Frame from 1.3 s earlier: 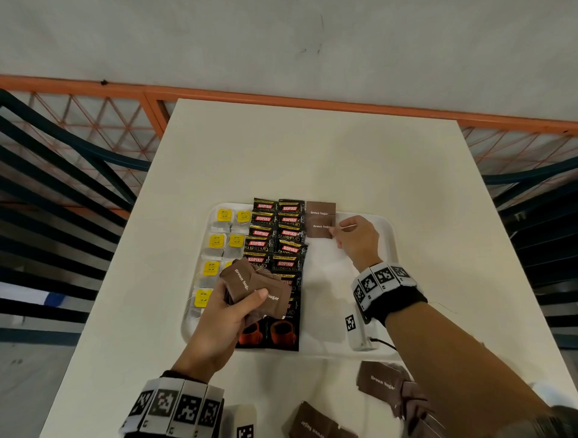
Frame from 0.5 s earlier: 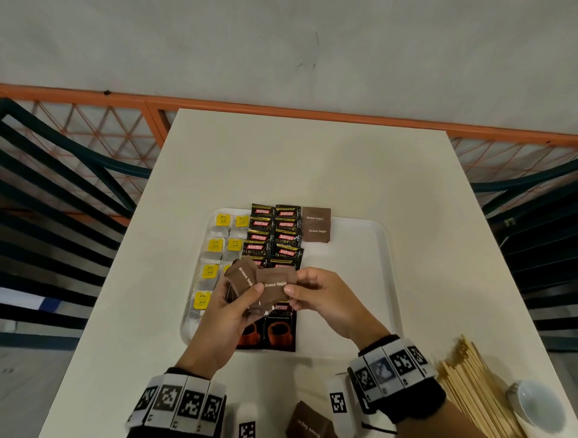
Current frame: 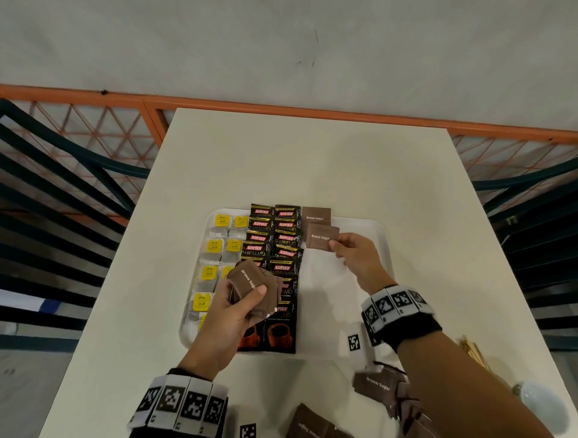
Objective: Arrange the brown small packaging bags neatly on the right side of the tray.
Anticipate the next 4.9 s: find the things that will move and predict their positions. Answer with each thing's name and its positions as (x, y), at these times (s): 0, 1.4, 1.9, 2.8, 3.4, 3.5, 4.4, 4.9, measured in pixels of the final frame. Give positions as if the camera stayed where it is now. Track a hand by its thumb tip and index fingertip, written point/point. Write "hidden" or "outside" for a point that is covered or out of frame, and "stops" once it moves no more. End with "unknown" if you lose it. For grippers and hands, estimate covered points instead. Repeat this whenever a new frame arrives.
stack of brown sugar packets: (253, 287) (266, 298) (252, 294) (248, 298) (246, 295) (247, 294) (251, 294) (252, 295)
brown sugar packet: hidden (286, 285) (290, 290) (305, 258) (317, 245) stops
brown sugar packet: hidden hidden hidden hidden hidden hidden (266, 296) (319, 272)
left hand: (261, 289)/(257, 269) (279, 298)/(275, 273) (260, 284)/(256, 269) (259, 303)/(255, 271) (256, 290)/(253, 271) (253, 288)/(253, 271) (253, 299)/(258, 270) (253, 301)/(252, 269)
right hand: (330, 243)/(331, 241) (281, 280)/(282, 270) (295, 297)/(286, 265) (314, 265)/(311, 261) (325, 246)/(329, 247) (326, 246)/(333, 247) (272, 299)/(278, 297) (330, 273)/(329, 270)

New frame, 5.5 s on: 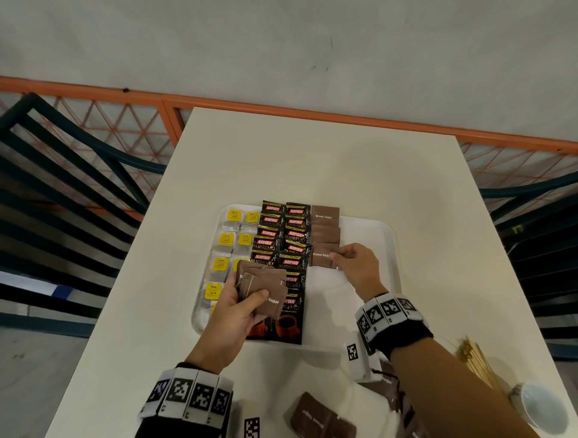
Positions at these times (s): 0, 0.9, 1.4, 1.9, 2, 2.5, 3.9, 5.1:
stack of brown sugar packets: (262, 288) (255, 284) (264, 288) (267, 287) (268, 286) (265, 286) (279, 295) (277, 316)
brown sugar packet: hidden (288, 287) (326, 266) stops
brown sugar packet: hidden hidden hidden hidden hidden (282, 281) (320, 280) hidden
brown sugar packet: hidden hidden hidden hidden hidden hidden (296, 298) (320, 292)
left hand: (266, 293)/(261, 262) (265, 293)/(266, 268) (268, 293)/(266, 269) (273, 288)/(265, 268) (273, 287)/(264, 266) (278, 284)/(269, 266) (282, 299)/(273, 276) (285, 321)/(281, 301)
right hand: (331, 252)/(337, 253) (299, 290)/(296, 287) (336, 269)/(335, 270) (332, 265)/(342, 263) (334, 263)/(344, 260) (284, 291)/(285, 283) (325, 274)/(334, 282) (329, 291)/(341, 284)

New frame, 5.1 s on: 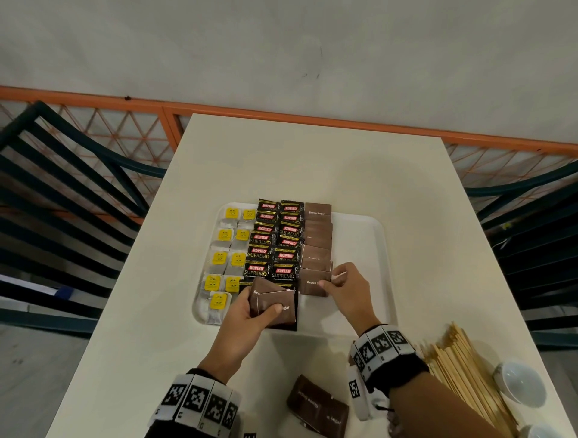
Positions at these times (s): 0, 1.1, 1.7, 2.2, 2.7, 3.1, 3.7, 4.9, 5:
stack of brown sugar packets: (273, 302) (306, 307) (318, 310) (308, 327) (296, 347) (284, 366) (250, 336) (267, 362) (267, 363)
small pile of brown packets: (317, 406) (317, 406) (317, 406) (323, 414) (326, 409) (326, 409) (323, 384) hidden hidden
large pile of brown packets: hidden hidden hidden outside outside outside outside (411, 437) (409, 436)
brown sugar packet: hidden (361, 357) (361, 357) (368, 357) (351, 350) (287, 356) hidden hidden hidden
left hand: (280, 306)/(276, 287) (302, 310)/(303, 300) (312, 301)/(304, 289) (318, 414)/(328, 377) (302, 386)/(298, 387) (299, 364)/(303, 374) (271, 335)/(273, 337) (278, 352)/(289, 354) (278, 354)/(289, 356)
right hand: (322, 281)/(333, 275) (326, 289)/(331, 289) (345, 303)/(347, 305) (362, 368)/(375, 335) (356, 352)/(353, 345) (289, 371)/(296, 368) (321, 392)/(328, 376) (407, 428)/(409, 368) (406, 429)/(407, 378)

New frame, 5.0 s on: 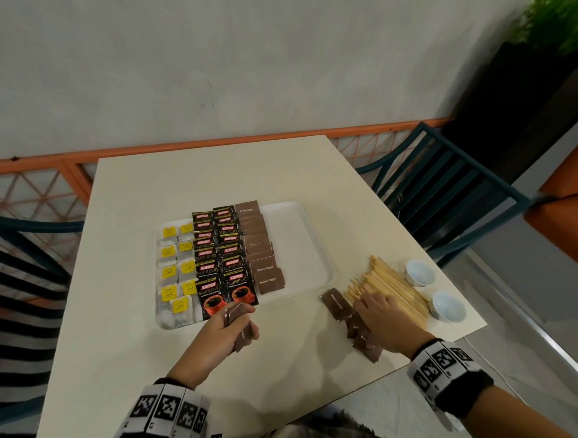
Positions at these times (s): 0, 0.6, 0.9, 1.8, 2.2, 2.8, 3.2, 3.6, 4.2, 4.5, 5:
stack of brown sugar packets: (239, 325) (247, 310) (245, 324) (220, 320) (210, 332) (230, 310) (235, 316) (212, 325) (209, 316) (218, 314) (215, 313)
large pile of brown packets: (362, 334) (277, 301) hidden hidden hidden hidden hidden hidden hidden hidden hidden
brown sugar packet: (336, 303) (336, 303) (336, 303) (301, 319) (314, 320) (264, 313) (266, 310) (277, 287) (270, 285) hidden hidden
brown sugar packet: hidden hidden hidden hidden hidden hidden hidden hidden hidden (233, 293) (247, 280)
left hand: (246, 315)/(256, 313) (263, 292)/(267, 285) (263, 310)/(264, 295) (235, 326)/(239, 302) (229, 336)/(231, 308) (250, 308)/(243, 282) (255, 313)/(241, 291) (229, 307)/(221, 299) (212, 310)/(222, 293) (238, 304)/(233, 290) (225, 296)/(227, 284)
right hand: (362, 338)/(351, 302) (274, 298)/(275, 277) (247, 315)/(249, 282) (300, 326)/(301, 320) (303, 334)/(315, 321) (269, 316)/(273, 315) (264, 318)/(264, 311) (284, 288)/(285, 285) (272, 274)/(277, 263) (236, 291)/(236, 292) (254, 272)/(245, 275)

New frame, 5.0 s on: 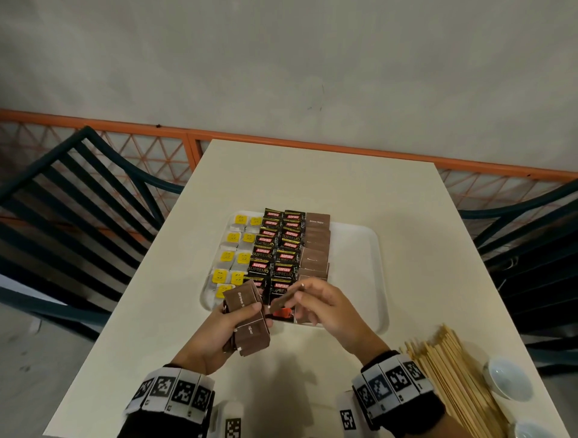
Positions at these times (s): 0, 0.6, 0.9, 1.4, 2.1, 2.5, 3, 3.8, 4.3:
stack of brown sugar packets: (247, 317) (241, 318) (243, 318) (252, 327) (249, 322) (252, 321) (254, 322) (245, 310) (258, 303)
brown sugar packet: (286, 298) (309, 311) (308, 312) hidden hidden hidden hidden hidden hidden
brown sugar packet: hidden hidden hidden (260, 305) (305, 313) stops
brown sugar packet: hidden hidden hidden hidden hidden hidden (277, 308) (310, 289) (310, 293)
brown sugar packet: hidden hidden hidden hidden hidden hidden hidden (258, 328) (270, 320)
left hand: (261, 305)/(267, 293) (244, 311)/(259, 294) (252, 312)/(263, 298) (269, 320)/(275, 308) (257, 320)/(266, 306) (256, 318)/(266, 307) (265, 312)/(272, 299) (249, 307)/(253, 295) (261, 298)/(263, 287)
right hand: (296, 293)/(287, 292) (314, 313)/(316, 295) (309, 312)/(317, 297) (270, 310)/(270, 300) (313, 301)/(305, 297) (308, 298)/(305, 283) (280, 314)/(285, 316) (320, 289)/(322, 284) (320, 287)/(334, 279)

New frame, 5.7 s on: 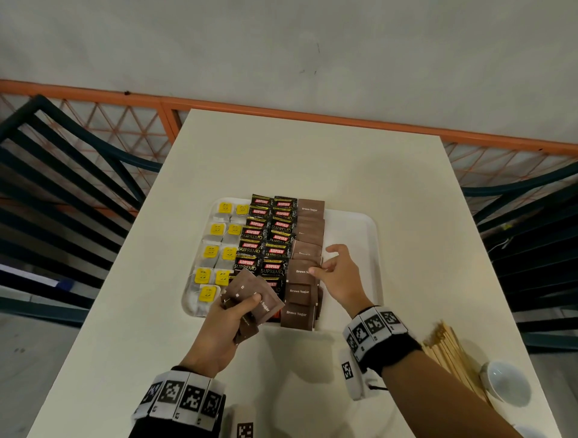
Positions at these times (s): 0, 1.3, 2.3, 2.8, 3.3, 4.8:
stack of brown sugar packets: (252, 301) (256, 302) (257, 306) (256, 292) (253, 291) (264, 272)
brown sugar packet: hidden hidden (307, 251) (307, 237) stops
brown sugar packet: hidden hidden hidden hidden (267, 269) (309, 223)
left hand: (259, 295)/(258, 281) (264, 291)/(265, 283) (260, 296)/(266, 275) (261, 283)/(266, 274) (267, 274)/(269, 268) (264, 267)/(268, 258)
right hand: (310, 267)/(326, 248) (316, 254)/(320, 251) (314, 258)/(312, 252) (313, 240)/(320, 238) (275, 268)/(278, 271) (320, 227)/(321, 228)

